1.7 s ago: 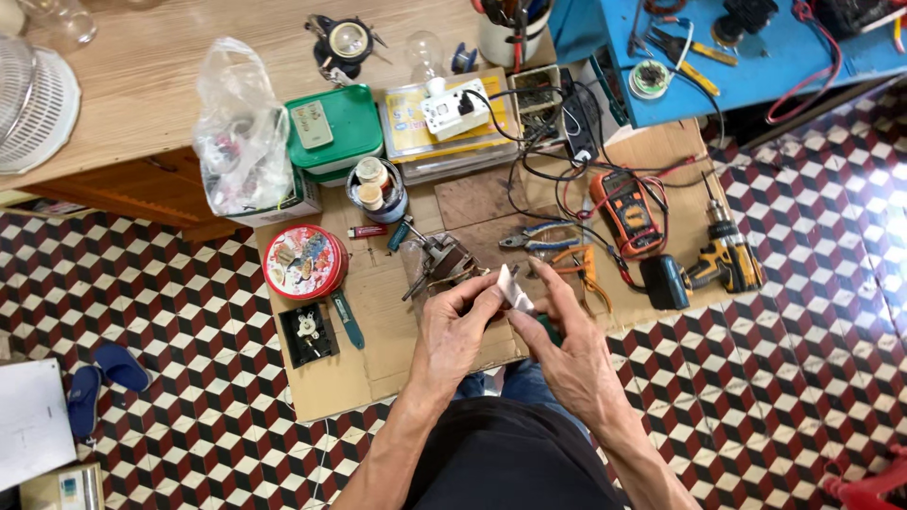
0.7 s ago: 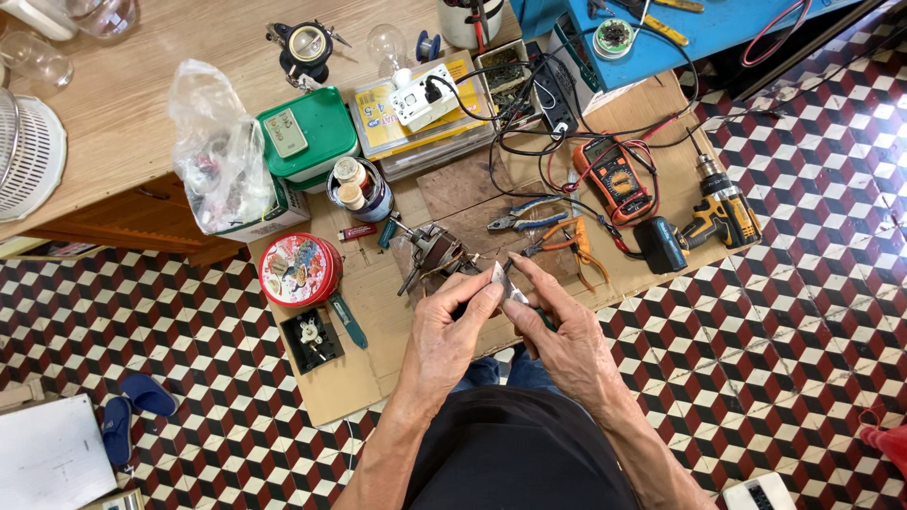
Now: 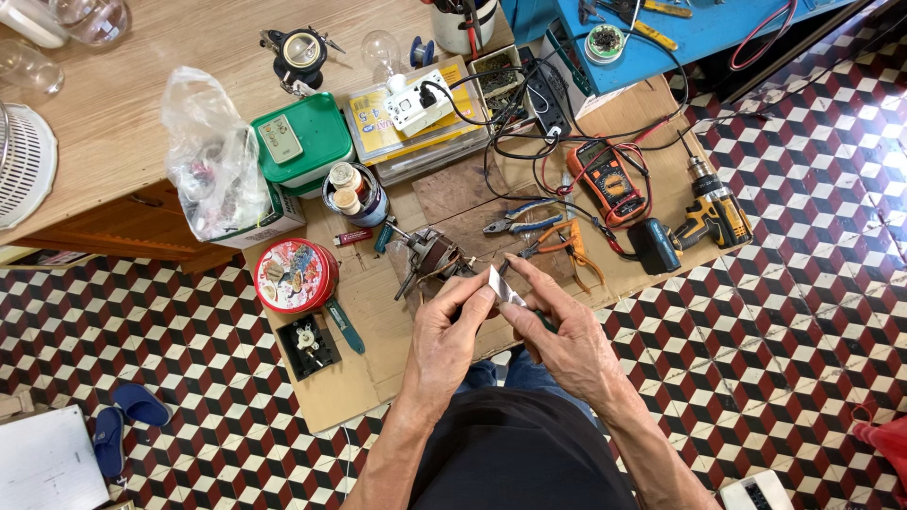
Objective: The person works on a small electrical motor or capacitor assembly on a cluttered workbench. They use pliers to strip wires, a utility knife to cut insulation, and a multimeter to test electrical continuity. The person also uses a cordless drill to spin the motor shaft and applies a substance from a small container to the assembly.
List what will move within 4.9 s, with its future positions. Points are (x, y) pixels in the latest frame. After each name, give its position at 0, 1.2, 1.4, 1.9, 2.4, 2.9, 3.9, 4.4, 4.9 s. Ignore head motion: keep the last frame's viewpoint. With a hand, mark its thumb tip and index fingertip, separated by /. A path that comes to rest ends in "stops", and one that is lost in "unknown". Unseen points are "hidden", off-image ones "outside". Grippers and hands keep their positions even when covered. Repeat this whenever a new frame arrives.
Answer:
green-handled utility knife: (539, 319) (526, 320) (527, 321) (527, 321) (522, 323) (524, 327) (561, 335) stops
black capacitor with wire leads: (458, 312) (462, 318) (463, 319) (463, 321) hidden hidden (470, 303) (486, 310) (478, 302)
left hand: (488, 292)/(499, 271) (495, 294)/(500, 278) (494, 294)/(499, 278) (497, 296)/(501, 282) (492, 296)/(500, 282) (496, 298)/(501, 286) (506, 289)/(513, 283) (500, 284)/(511, 279) (497, 280)/(501, 275)
right hand: (507, 311)/(515, 256) (507, 302)/(506, 263) (508, 302)/(508, 264) (508, 301)/(506, 268) (507, 299)/(503, 260) (507, 300)/(503, 268) (544, 279)/(520, 295) (547, 273)/(530, 307) (549, 271)/(519, 265)

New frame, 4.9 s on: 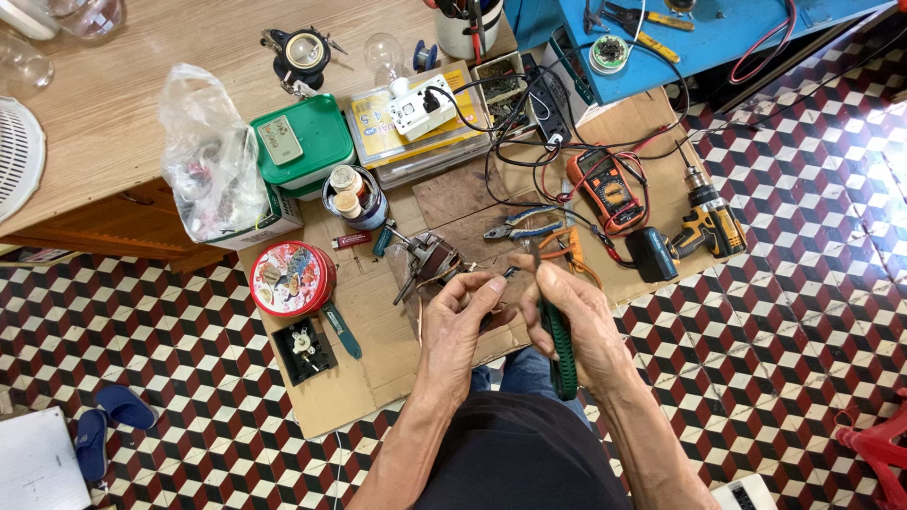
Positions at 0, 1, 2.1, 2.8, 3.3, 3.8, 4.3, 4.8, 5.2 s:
green-handled utility knife: (557, 331) (567, 283) (544, 282) (546, 290) (560, 294) (578, 261) (587, 239) (613, 239) (580, 244)
black capacitor with wire leads: (476, 305) (476, 308) hidden hidden hidden (509, 279) (540, 257) (539, 249) (520, 263)
left hand: (496, 283)/(499, 278) (508, 295)/(512, 292) (491, 279)/(497, 275) (472, 310)/(477, 305) (462, 307)/(466, 303) (529, 254)/(517, 244) (557, 227)/(543, 218) (542, 223)/(539, 218) (529, 230)/(528, 224)
right hand: (548, 275)/(518, 269) (536, 266)/(533, 262) (510, 276)/(504, 274) (515, 256)/(519, 266) (527, 250)/(522, 263) (552, 268)/(532, 231) (575, 233)/(549, 213) (582, 200)/(547, 198) (567, 239)/(533, 211)

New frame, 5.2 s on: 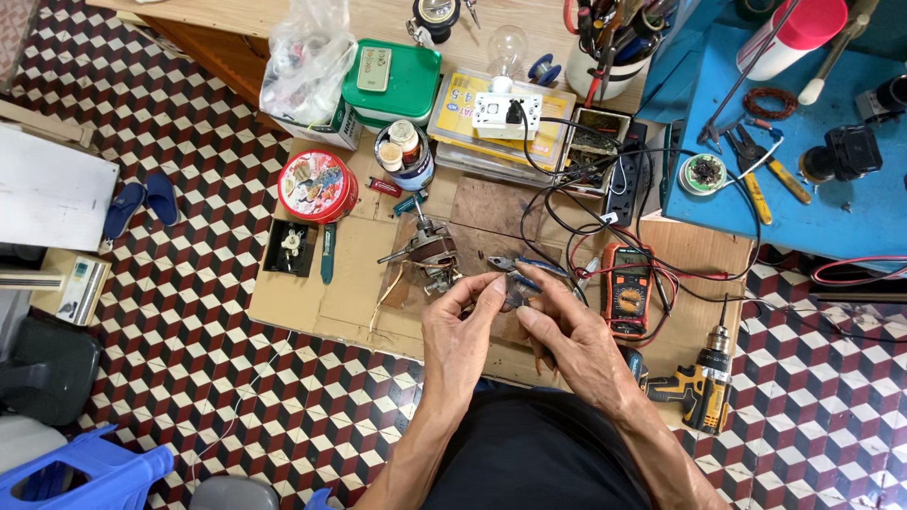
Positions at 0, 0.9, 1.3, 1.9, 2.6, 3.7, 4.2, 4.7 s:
green-handled utility knife: (539, 330) (537, 327) (538, 335) (542, 340) (547, 345) (533, 320) (551, 310) (522, 323)
black capacitor with wire leads: (471, 307) (475, 317) (473, 317) (476, 316) (479, 317) (458, 325) stops
left hand: (497, 286)/(507, 279) (504, 293)/(511, 285) (504, 293)/(509, 286) (503, 288)/(506, 287) (504, 297)/(497, 290) (482, 303)/(481, 292) (487, 309)/(487, 298) (484, 309)/(486, 301)
right hand: (527, 318)/(524, 270) (523, 313)/(519, 281) (524, 309)/(516, 280) (523, 308)/(515, 278) (524, 302)/(510, 284) (501, 303)/(502, 283) (510, 303)/(503, 299) (495, 304)/(497, 291)

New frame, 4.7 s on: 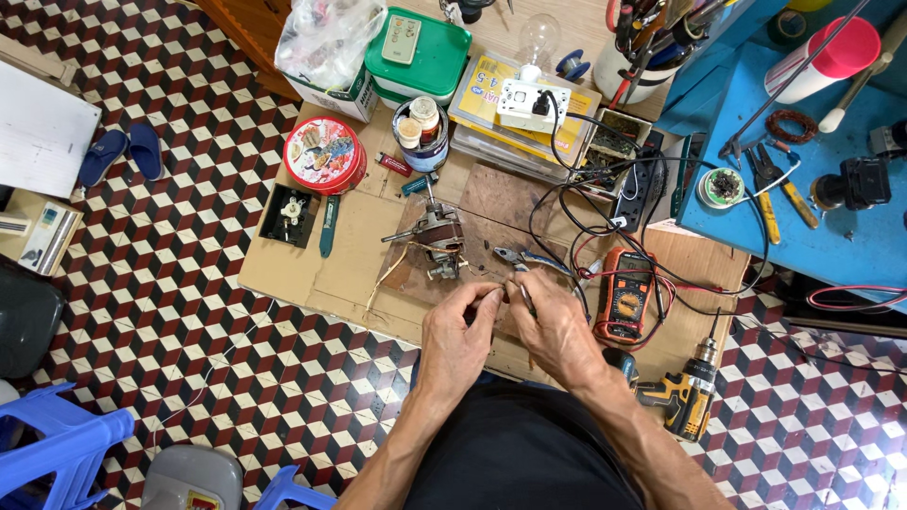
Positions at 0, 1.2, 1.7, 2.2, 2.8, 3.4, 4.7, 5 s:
green-handled utility knife: (536, 312) (527, 281) (545, 280) stops
black capacitor with wire leads: (472, 312) (466, 331) (490, 321) (514, 299) (553, 312) (546, 326) (475, 327) (448, 315)
left hand: (497, 295)/(498, 288) (469, 283)/(474, 279) (499, 272)/(507, 273) (522, 254)/(521, 251) (565, 302)/(562, 262) (559, 294)/(563, 290) (474, 288)/(481, 287) (438, 291)/(434, 286)
right hand: (510, 291)/(512, 279) (524, 255)/(524, 246) (523, 258)/(514, 267) (555, 297)/(555, 275) (596, 277)/(585, 271) (619, 270)/(596, 273) (736, 300)/(706, 308) (659, 341)/(672, 327)

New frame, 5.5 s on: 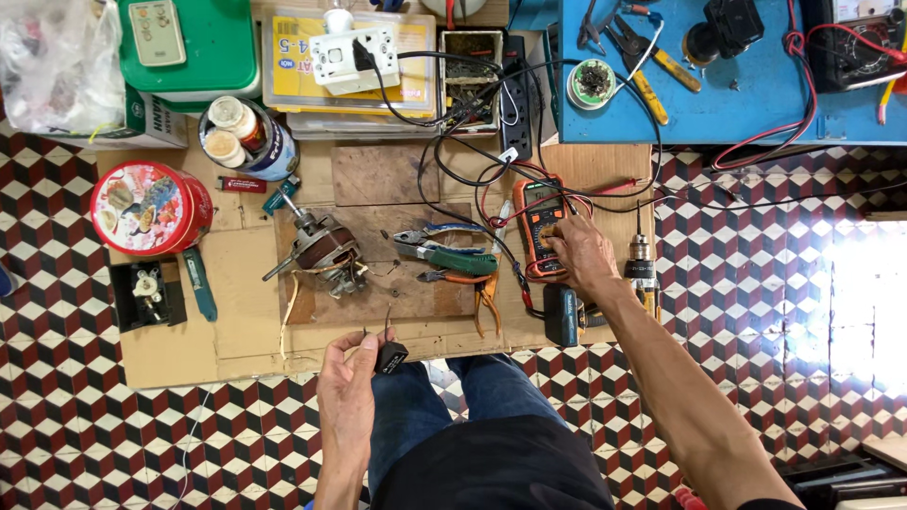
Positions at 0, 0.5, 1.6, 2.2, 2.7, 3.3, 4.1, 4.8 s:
black capacitor with wire leads: (390, 357) (440, 349) (426, 357) (415, 367) (442, 351) (481, 302) (348, 384) (424, 336)
red and black multimeter test leads: (577, 208) (577, 208) (577, 208) (520, 225) (648, 258) (535, 295) (545, 352) (513, 355)
left hand: (368, 340)/(371, 336) (424, 329)/(424, 324) (408, 336)/(413, 329) (395, 344)/(404, 340) (438, 313)/(451, 311) (479, 259)/(495, 264) (384, 358)/(385, 366) (389, 313)/(399, 292)
right hand: (551, 241)/(557, 236) (547, 237)/(558, 240) (515, 316)/(525, 298) (510, 231)/(513, 215) (660, 222)/(639, 244) (564, 302)/(521, 341) (766, 312)/(748, 311) (523, 331)/(507, 342)

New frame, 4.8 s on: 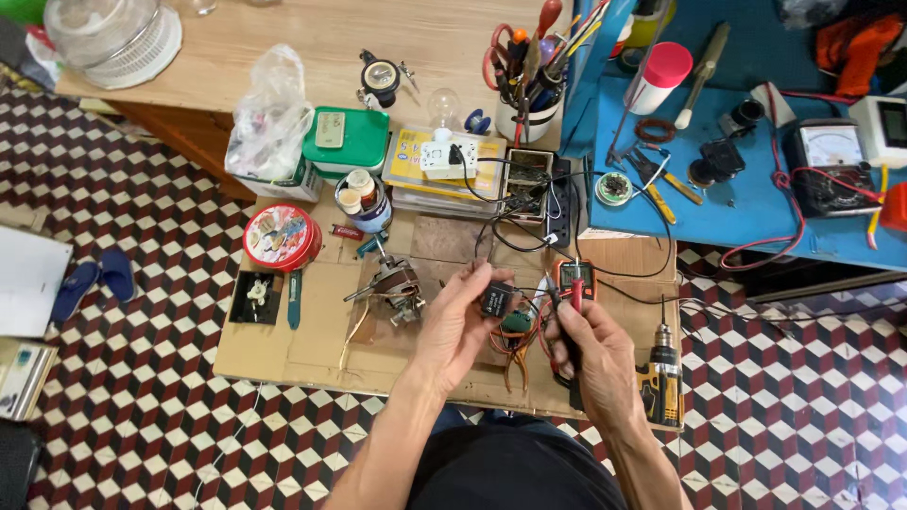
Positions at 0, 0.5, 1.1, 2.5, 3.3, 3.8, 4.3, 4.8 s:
black capacitor with wire leads: (496, 300) (487, 333) (494, 333) (505, 308) (504, 319) (473, 344) (429, 369) (430, 365)
red and black multimeter test leads: (558, 319) (533, 311) (530, 307) (537, 307) (538, 312) stops
left hand: (479, 273)/(485, 269) (491, 294)/(500, 278) (499, 295)/(506, 285) (522, 301)/(516, 288) (522, 314)/(519, 297) (491, 339)/(489, 325) (449, 363)/(448, 350) (451, 357)/(450, 345)
right hand: (568, 312)/(554, 324) (538, 308)/(531, 321) (532, 308)/(525, 322) (535, 335)/(529, 304) (539, 329)/(526, 312) (504, 347)/(490, 332) (468, 364)/(455, 354) (470, 359)/(456, 349)

